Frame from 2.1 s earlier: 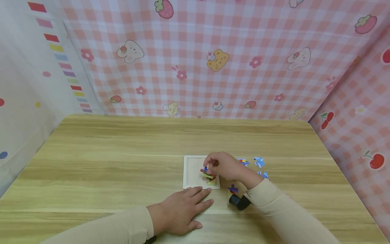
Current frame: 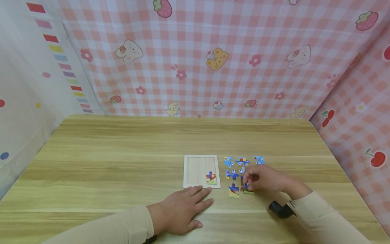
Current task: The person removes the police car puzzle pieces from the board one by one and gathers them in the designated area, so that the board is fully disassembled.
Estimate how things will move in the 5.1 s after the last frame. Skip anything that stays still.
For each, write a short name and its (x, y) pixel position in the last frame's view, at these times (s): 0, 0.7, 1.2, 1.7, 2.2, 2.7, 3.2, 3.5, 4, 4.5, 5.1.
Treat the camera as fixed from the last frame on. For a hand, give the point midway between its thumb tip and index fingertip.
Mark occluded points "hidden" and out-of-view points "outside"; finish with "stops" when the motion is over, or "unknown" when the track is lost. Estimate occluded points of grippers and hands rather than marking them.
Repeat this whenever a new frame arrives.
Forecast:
red, blue and green puzzle corner piece: (211, 178) (211, 178) (211, 178) (211, 178) (211, 178) (211, 178) (211, 178) (211, 178) (211, 177) (211, 174) (225, 170)
right hand: (243, 184) (243, 188) (242, 189) (240, 185) (228, 169) (213, 168) (210, 173) (209, 174) (209, 173) (210, 169) (223, 164)

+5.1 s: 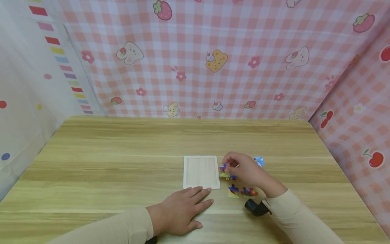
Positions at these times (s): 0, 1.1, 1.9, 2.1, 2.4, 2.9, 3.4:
red, blue and green puzzle corner piece: (224, 171) (252, 175) (266, 187) (267, 189) (267, 192) (268, 192) hidden
right hand: (222, 165) (248, 169) (261, 180) (261, 182) (261, 185) (261, 187) unknown

